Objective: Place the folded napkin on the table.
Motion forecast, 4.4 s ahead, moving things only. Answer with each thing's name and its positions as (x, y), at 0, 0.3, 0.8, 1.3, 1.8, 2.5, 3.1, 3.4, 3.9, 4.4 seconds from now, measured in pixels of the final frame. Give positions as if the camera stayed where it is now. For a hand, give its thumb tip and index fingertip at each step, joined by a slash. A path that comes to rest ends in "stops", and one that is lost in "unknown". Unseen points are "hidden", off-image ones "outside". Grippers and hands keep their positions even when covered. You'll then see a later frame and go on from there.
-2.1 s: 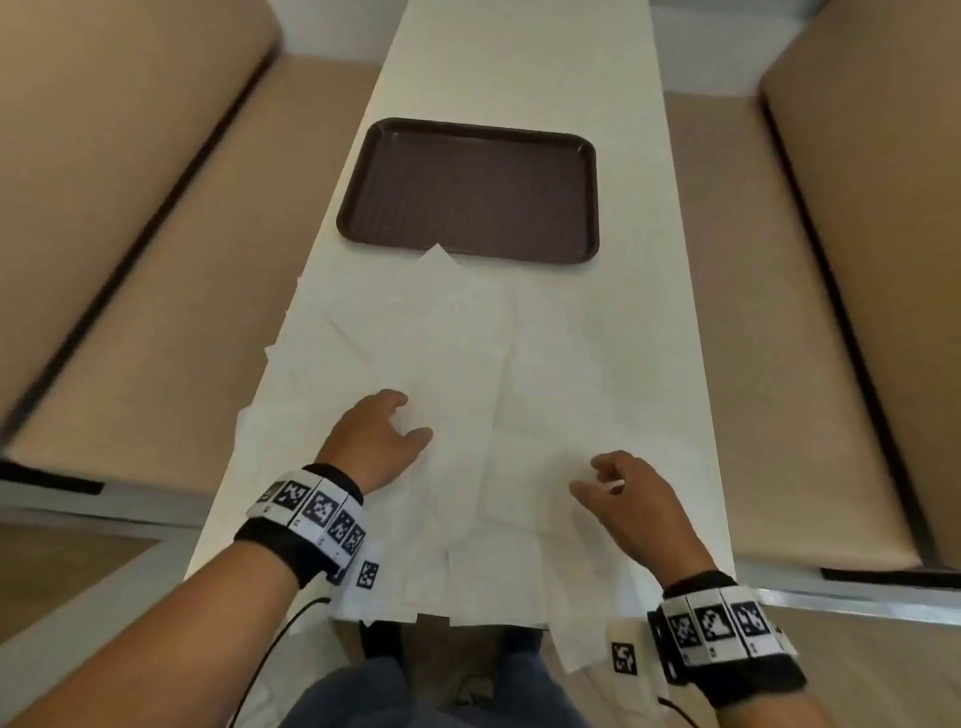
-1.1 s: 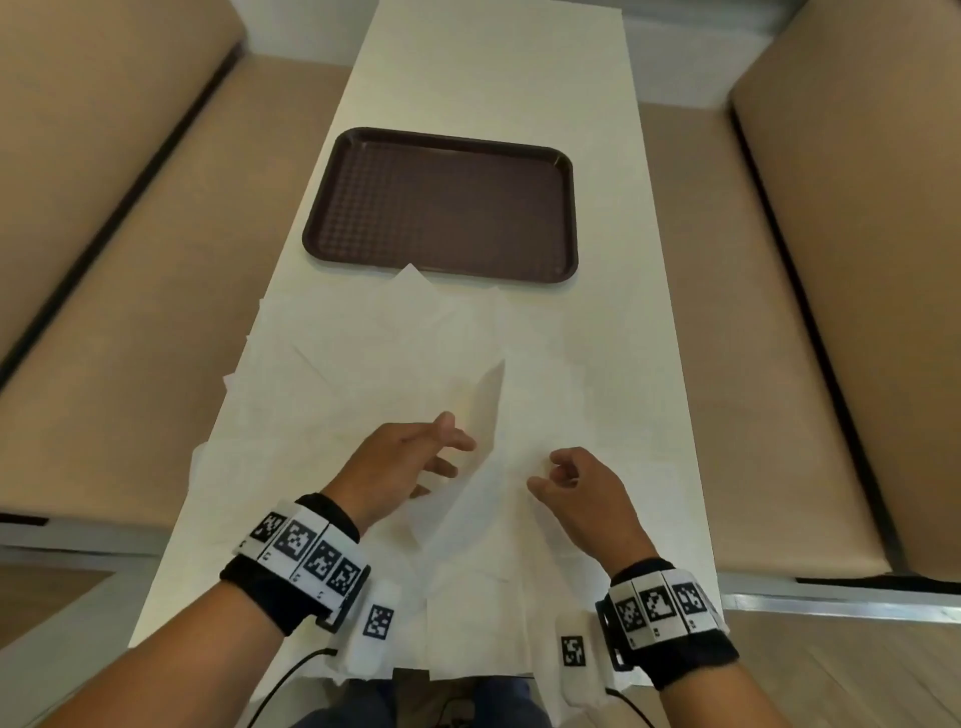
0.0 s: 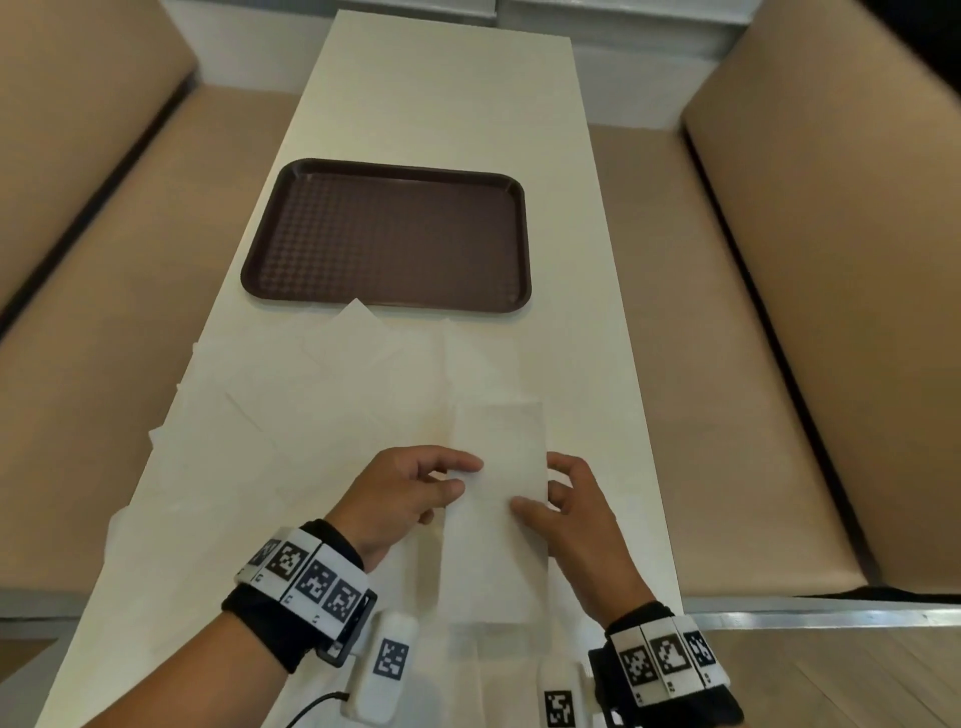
white paper napkin: (495, 510) (534, 477) (580, 375) (588, 355) stops
white paper napkin: hidden hidden hidden hidden (461, 397) (473, 373) (477, 392) (459, 356) (460, 405) (532, 379)
left hand: (461, 486)/(479, 467) (503, 437)/(512, 390) (518, 362)/(505, 331) (446, 406)/(409, 370) (471, 478)/(477, 415) (421, 408)/(438, 403) (464, 427)/(445, 395) (394, 327)/(433, 344) (472, 368)/(498, 389) (521, 353)/(529, 352)
right hand: (517, 502)/(532, 466) (558, 476)/(552, 470) (609, 397)/(602, 394) (608, 364)/(617, 354) (557, 415)/(571, 389) (559, 385)/(556, 368) (494, 412)/(482, 378) (494, 402)/(484, 339) (488, 423)/(479, 375) (536, 406)/(536, 391)

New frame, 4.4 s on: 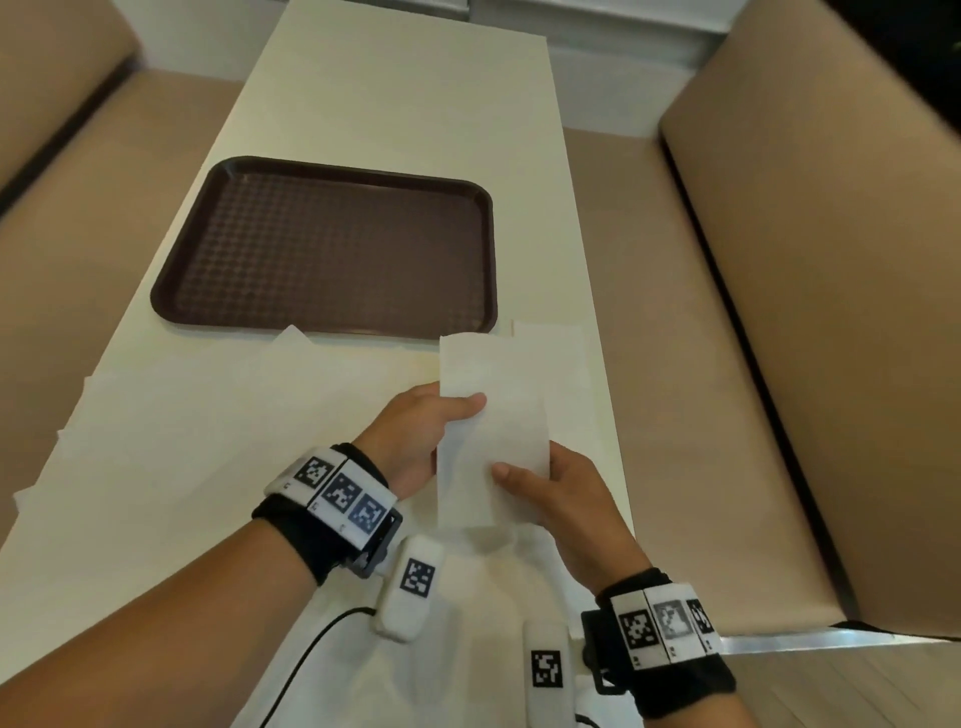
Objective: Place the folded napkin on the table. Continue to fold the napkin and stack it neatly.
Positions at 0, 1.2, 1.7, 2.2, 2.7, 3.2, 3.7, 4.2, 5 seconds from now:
white paper napkin: (493, 431) (558, 378) (558, 378) (558, 378) (555, 377) (555, 386) (557, 385) (555, 394) (552, 368)
left hand: (481, 399)/(490, 396) (483, 325)/(479, 306) (395, 324)/(427, 322) (511, 412)/(524, 405) (526, 451)/(536, 403) (528, 435)/(545, 418) (539, 401)/(542, 403) (522, 436)/(526, 438) (516, 401)/(525, 372)
right hand: (497, 465)/(498, 443) (568, 420)/(581, 379) (558, 452)/(550, 427) (563, 451)/(553, 437) (565, 437)/(557, 438) (564, 451)/(556, 446) (561, 493)/(551, 466) (567, 489)/(554, 466) (567, 438)/(556, 416)

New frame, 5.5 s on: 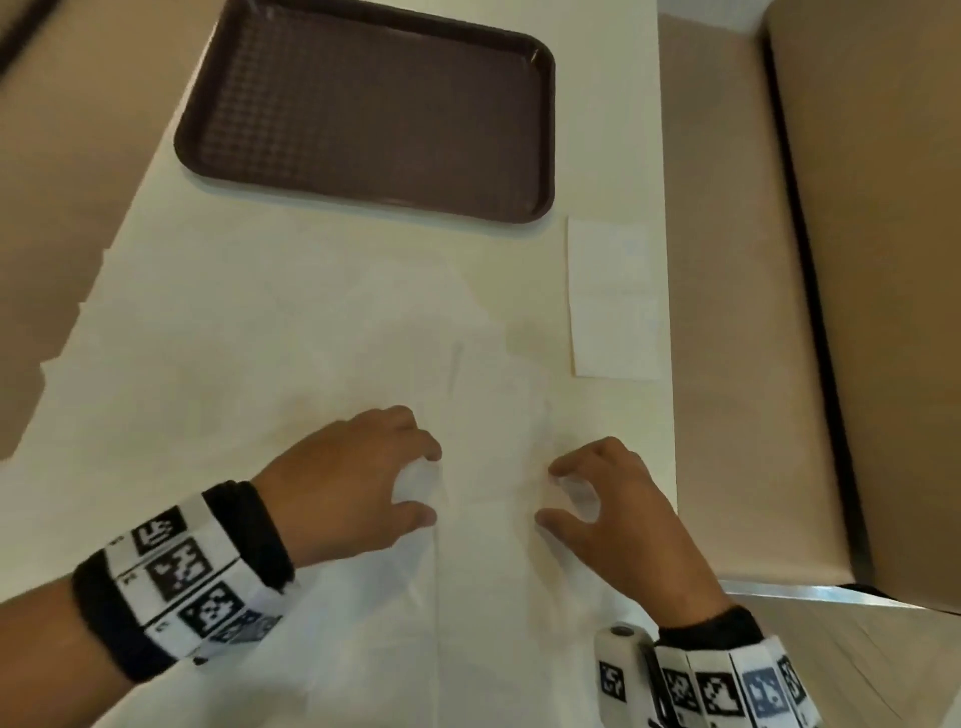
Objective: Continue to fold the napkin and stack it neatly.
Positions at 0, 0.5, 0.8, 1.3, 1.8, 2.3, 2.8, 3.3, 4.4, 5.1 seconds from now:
white paper napkin: (493, 428) (493, 428) (480, 432) (426, 368) (446, 370) (626, 386) (619, 305) (612, 302) (612, 292) (612, 292)
left hand: (444, 510)/(450, 451) (437, 508)/(426, 382) (431, 444)/(424, 408) (405, 296)/(402, 238) (445, 309)/(471, 267) (623, 394)/(610, 375) (622, 257)/(626, 252) (596, 236)/(575, 245) (383, 467)/(380, 417) (296, 467)/(292, 417)
right hand: (535, 513)/(546, 470) (506, 476)/(514, 424) (525, 465)/(515, 441) (521, 417)/(556, 373) (500, 395)/(508, 390) (614, 368)/(612, 355) (638, 364)/(633, 358) (649, 353)/(647, 356) (478, 551)/(495, 485) (367, 522)/(388, 475)

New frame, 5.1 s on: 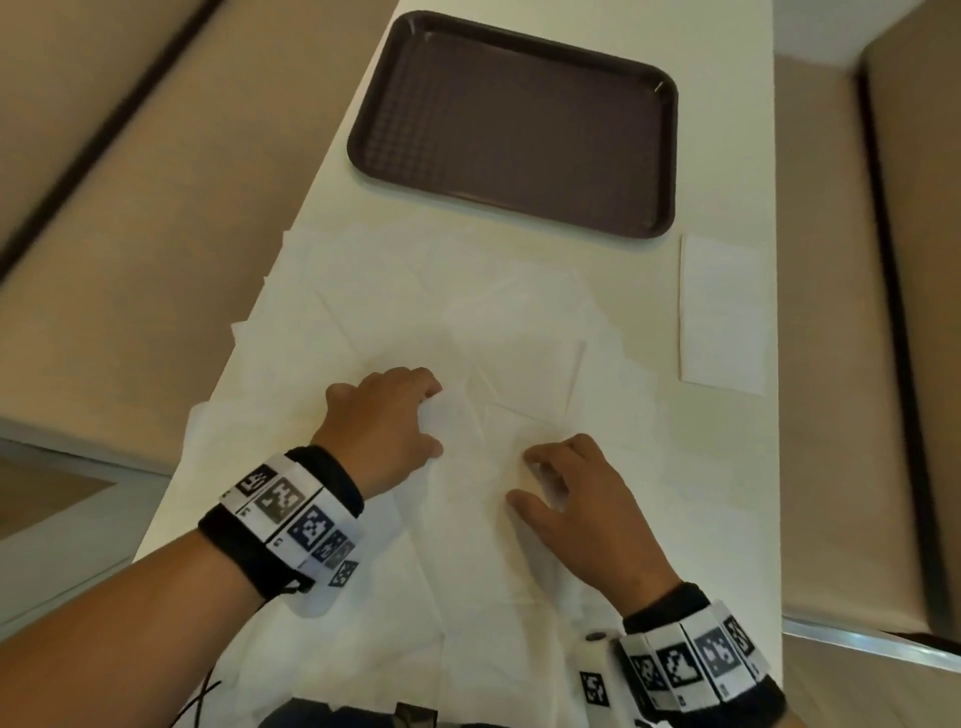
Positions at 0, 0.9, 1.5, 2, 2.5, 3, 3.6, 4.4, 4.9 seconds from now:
white paper napkin: (473, 450) (542, 433) (685, 370) (730, 368) (707, 326) (716, 322) (729, 311) stops
white paper napkin: hidden hidden hidden hidden hidden hidden hidden (439, 450) (416, 449)
left hand: (445, 436)/(441, 393) (536, 364)/(579, 387) (736, 375)/(803, 358) (787, 302)/(794, 282) (711, 247)/(742, 249) (714, 265)/(693, 236) (706, 270)/(686, 257) (413, 488)/(418, 385) (406, 445)/(413, 411)
right hand: (509, 491)/(522, 454) (712, 440)/(664, 431) (801, 380)/(708, 379) (784, 388)/(776, 365) (751, 370)/(751, 372) (753, 353)/(788, 346) (723, 341)/(752, 302) (467, 464)/(484, 460) (420, 449)/(434, 460)

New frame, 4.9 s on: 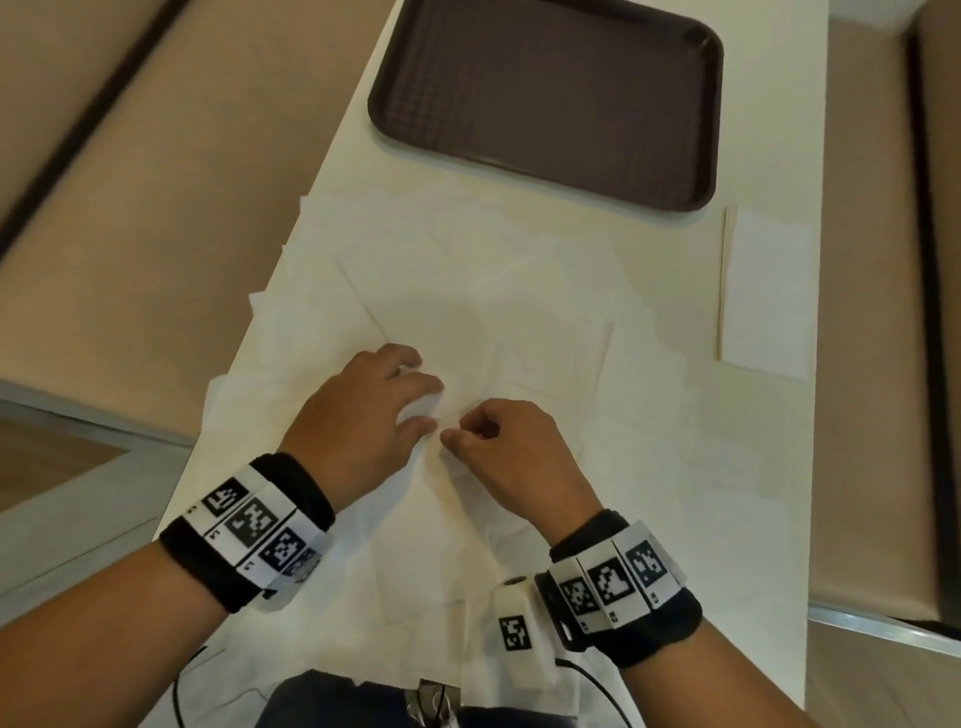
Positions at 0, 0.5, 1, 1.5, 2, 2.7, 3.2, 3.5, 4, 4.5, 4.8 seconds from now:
white paper napkin: (440, 428) (514, 353) (561, 387) (619, 413) (768, 467) (802, 302) (776, 291) stops
left hand: (430, 423)/(437, 388) (489, 397)/(495, 391) (563, 437)/(565, 409) (556, 358)/(542, 342) (747, 449)/(781, 459) (785, 239)/(824, 223) (749, 225)/(784, 210) (756, 233)/(782, 216) (701, 186)/(702, 169) (446, 357)/(453, 331) (451, 395)/(454, 299)
right hand: (446, 428)/(458, 439) (543, 380)/(527, 387) (587, 397)/(563, 378) (718, 414)/(702, 392) (824, 410)/(795, 394) (813, 361)/(805, 353) (799, 360)/(791, 363) (796, 361)/(797, 360) (776, 343)/(782, 316) (594, 354)/(611, 302) (585, 327)/(598, 303)

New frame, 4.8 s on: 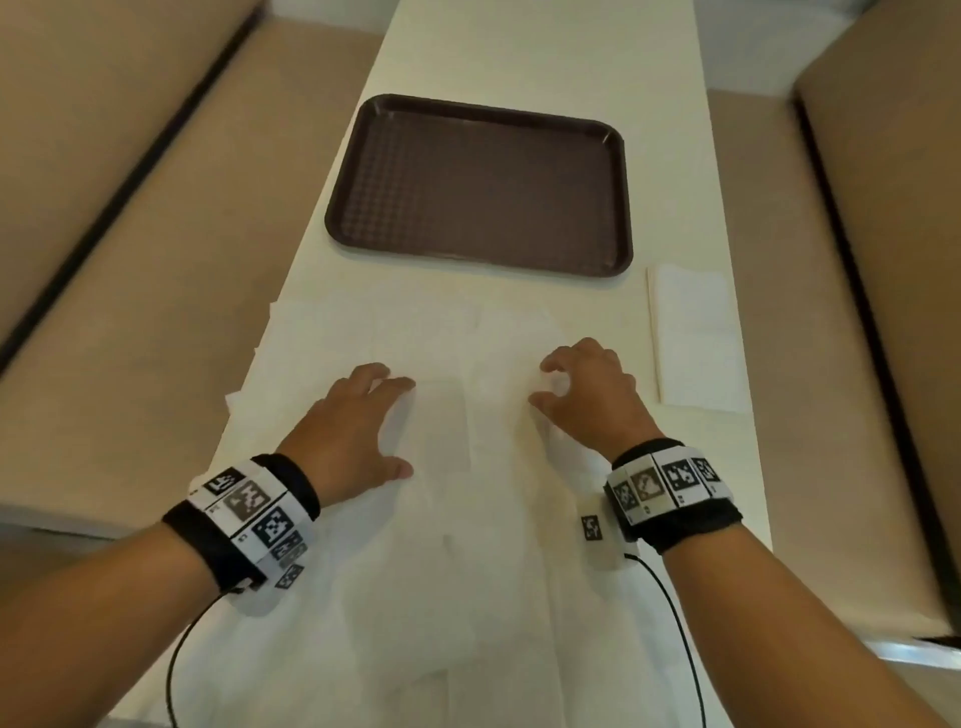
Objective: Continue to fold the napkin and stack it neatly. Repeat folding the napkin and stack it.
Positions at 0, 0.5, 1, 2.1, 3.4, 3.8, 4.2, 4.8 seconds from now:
white paper napkin: (435, 510) (435, 510) (379, 502) (617, 344) (735, 351) (752, 319) (734, 323) (716, 338)
left hand: (416, 468)/(411, 380) (383, 501)/(405, 440) (385, 505)/(404, 435) (553, 345)/(561, 345) (676, 302)/(652, 309) (701, 283)/(680, 297) (680, 277)/(702, 266) (680, 280)/(682, 264)
right hand: (531, 390)/(542, 366) (423, 480)/(435, 477) (405, 501)/(421, 509) (589, 376)/(585, 368) (723, 400)/(721, 388) (751, 338)/(758, 312) (730, 371)/(733, 360) (729, 375)/(754, 370)

